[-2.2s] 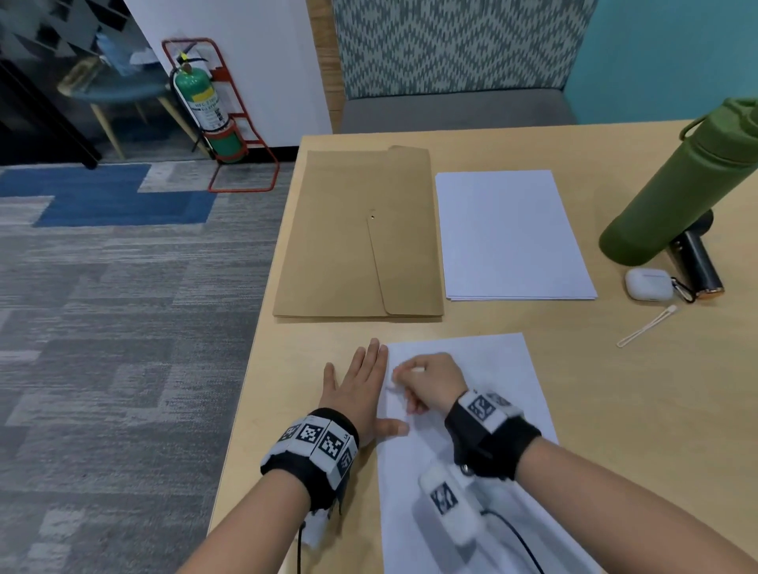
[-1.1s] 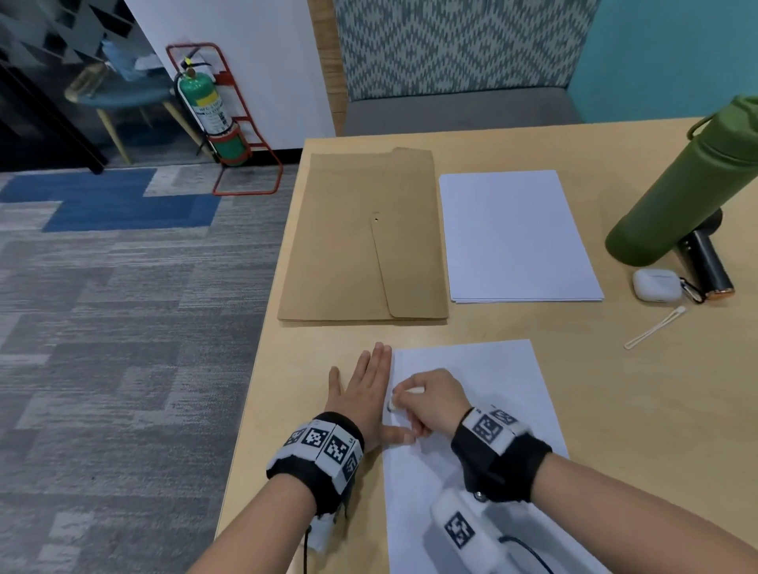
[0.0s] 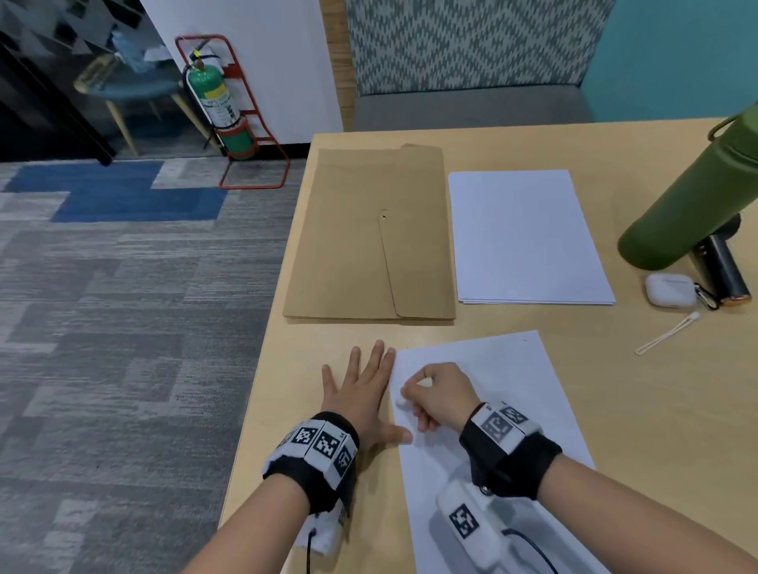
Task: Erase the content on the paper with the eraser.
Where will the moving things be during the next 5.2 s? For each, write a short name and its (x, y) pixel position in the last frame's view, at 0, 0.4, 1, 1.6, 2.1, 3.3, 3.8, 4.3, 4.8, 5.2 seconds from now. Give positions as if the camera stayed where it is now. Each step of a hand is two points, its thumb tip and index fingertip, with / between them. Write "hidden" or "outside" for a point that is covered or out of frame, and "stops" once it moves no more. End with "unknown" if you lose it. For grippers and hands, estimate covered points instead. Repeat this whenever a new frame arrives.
white paper sheet: (491, 456) (491, 456) (490, 459) (490, 459) (479, 472) (474, 474) (478, 474) (482, 484) stops
small white eraser: (405, 399) (403, 392) (401, 362) (412, 415) (448, 396) (528, 401) stops
left hand: (410, 434)/(389, 346) (411, 439)/(389, 347) (411, 440)/(388, 348) (410, 441)/(390, 349) (400, 447)/(396, 352) (447, 413)/(376, 366) (460, 388)/(393, 342) (484, 465)/(458, 390) (460, 505)/(437, 424) (459, 546)/(467, 478)
right hand: (404, 387)/(404, 391) (403, 379)/(403, 383) (402, 347)/(403, 354) (413, 402)/(413, 406) (444, 386)/(444, 386) (535, 395)/(539, 406) (537, 394)/(538, 405) (538, 393)/(533, 401) stops

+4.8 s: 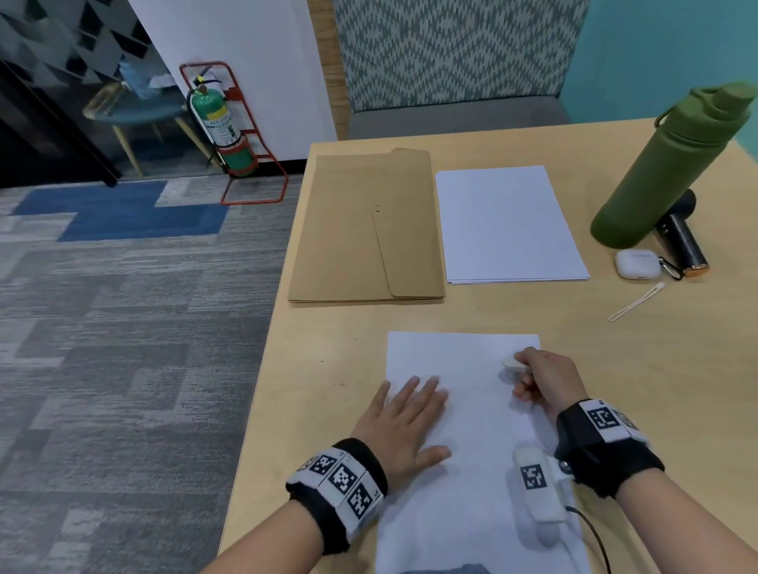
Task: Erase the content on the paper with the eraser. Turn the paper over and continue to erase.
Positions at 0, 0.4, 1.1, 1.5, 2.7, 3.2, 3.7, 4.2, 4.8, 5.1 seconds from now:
white paper sheet: (474, 440) (471, 445) (469, 439) (473, 433) (466, 453) (463, 448) (461, 449) (463, 446) (459, 436) (465, 392)
small white eraser: (515, 363) (512, 363) (512, 364) (443, 416) (480, 396) (480, 352) (523, 330) (548, 347) (583, 361) (596, 338)
left hand: (450, 442)/(430, 387) (452, 486)/(459, 433) (382, 435)/(354, 370) (409, 458)/(405, 357) (462, 456)/(436, 347) (463, 455)/(433, 346) (431, 393)/(434, 345) (407, 369)/(399, 335) (400, 353)/(403, 336) (396, 307)/(403, 285)
right hand: (520, 358)/(515, 363) (518, 358)/(515, 364) (517, 359)/(517, 367) (443, 403)/(442, 412) (479, 384)/(475, 392) (474, 343)/(470, 348) (526, 326)/(516, 323) (555, 339)/(543, 348) (561, 363)/(559, 384) (563, 330)/(544, 318)

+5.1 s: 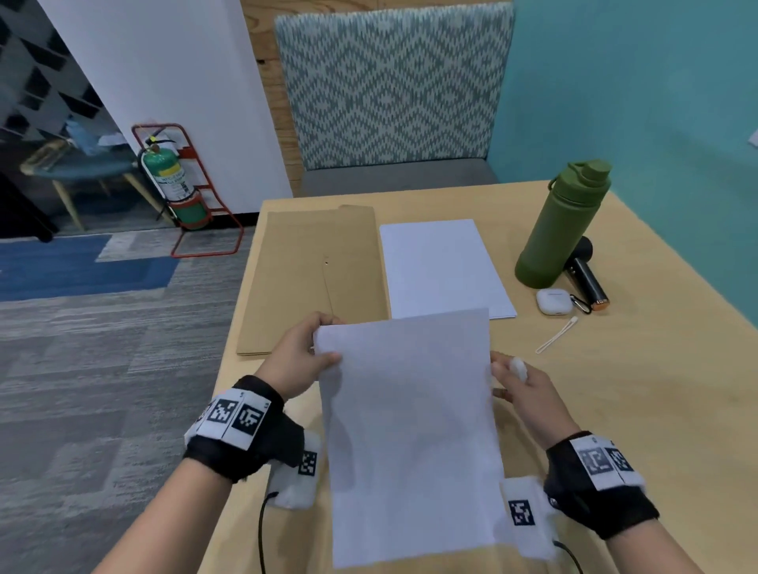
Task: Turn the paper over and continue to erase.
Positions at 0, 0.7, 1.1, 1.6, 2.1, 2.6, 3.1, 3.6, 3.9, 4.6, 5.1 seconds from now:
white paper sheet: (411, 432) (416, 303) (408, 315) (409, 353) (399, 421) (399, 478) (405, 493) stops
small white eraser: (519, 369) (556, 340) (522, 366) (517, 346) (540, 392) (485, 431) (482, 419) (416, 404) (407, 416) (408, 414) (407, 427)
left hand: (340, 353)/(346, 332) (326, 318)/(345, 307) (346, 345)/(357, 336) (336, 350)/(345, 349) (336, 414)/(344, 410) (339, 471)/(322, 434) (409, 452)/(392, 380) (408, 465)/(401, 388) stops
right hand: (492, 365)/(475, 354) (514, 320)/(501, 312) (489, 351)/(475, 354) (494, 340)/(491, 360) (507, 384)/(501, 390) (467, 446)/(477, 450) (459, 439)/(474, 422) (417, 402)/(412, 393) (408, 412)/(401, 403) (410, 408)/(402, 402) (408, 418)/(400, 411)

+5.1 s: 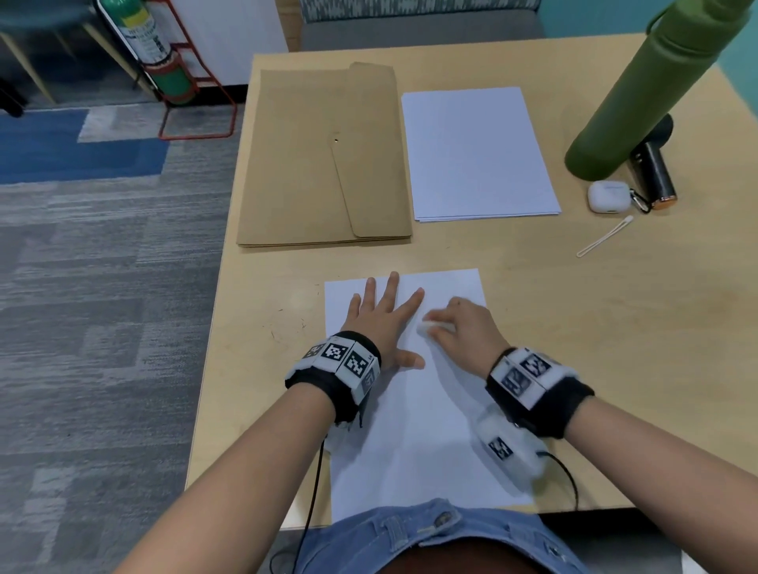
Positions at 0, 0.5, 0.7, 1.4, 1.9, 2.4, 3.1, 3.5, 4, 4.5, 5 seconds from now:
white paper sheet: (417, 385) (414, 387) (416, 387) (406, 390) (415, 385) (409, 354) (399, 362) (394, 370) stops
small white eraser: (426, 328) (440, 362) (493, 307) (495, 318) (514, 299) (520, 286) (499, 301) (487, 308) (470, 329) (466, 316) (467, 344)
left hand: (422, 363)/(422, 288) (422, 364)/(422, 288) (426, 358)/(425, 282) (346, 341)/(320, 308) (335, 339)/(309, 312) (322, 299)/(336, 291) (453, 352)/(453, 285) (452, 361)/(457, 302) (450, 363)/(463, 297) stops
right hand: (428, 319)/(419, 312) (438, 355)/(433, 356) (489, 308)/(487, 311) (486, 319)/(477, 332) (495, 316)/(478, 313) (498, 300)/(499, 305) (482, 311)/(474, 316) (494, 303)/(486, 309) (472, 319)/(462, 318) (471, 311)/(460, 312) (470, 332)/(458, 336)

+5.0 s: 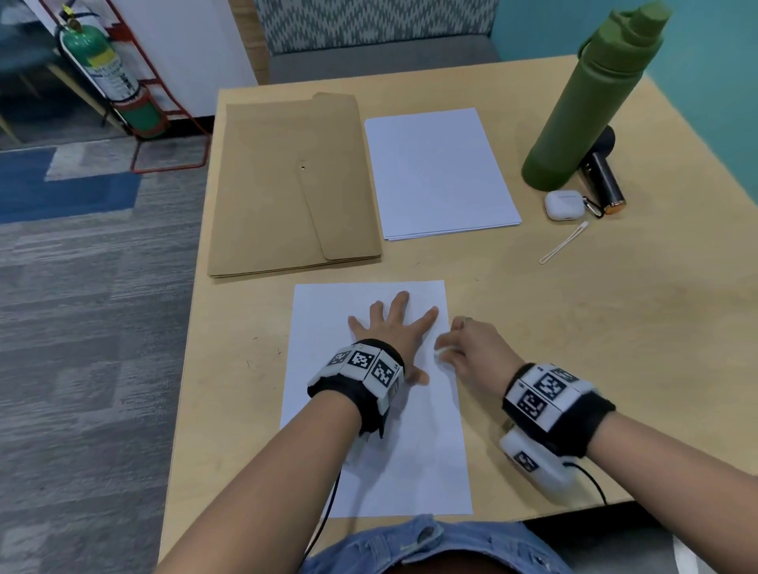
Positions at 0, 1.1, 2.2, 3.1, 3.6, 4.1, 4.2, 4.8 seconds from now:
white paper sheet: (372, 389) (371, 390) (383, 217) (373, 265) (382, 255) (373, 233) (358, 226) (386, 238)
small white eraser: (442, 356) (485, 318) (538, 223) (573, 218) (448, 291) (445, 333) (471, 305) (528, 256)
left hand: (423, 380)/(435, 310) (362, 329)/(343, 282) (289, 232)/(277, 207) (309, 257)/(318, 246) (311, 256)/(325, 246) (302, 230)/(318, 209) (293, 227)/(304, 203) (328, 245)/(345, 230)
right hand: (443, 344)/(433, 349) (459, 312)/(479, 334) (493, 207)/(464, 190) (524, 222)/(508, 200) (436, 322)/(409, 334) (447, 348)/(422, 366) (463, 322)/(441, 337) (481, 247)/(482, 232)

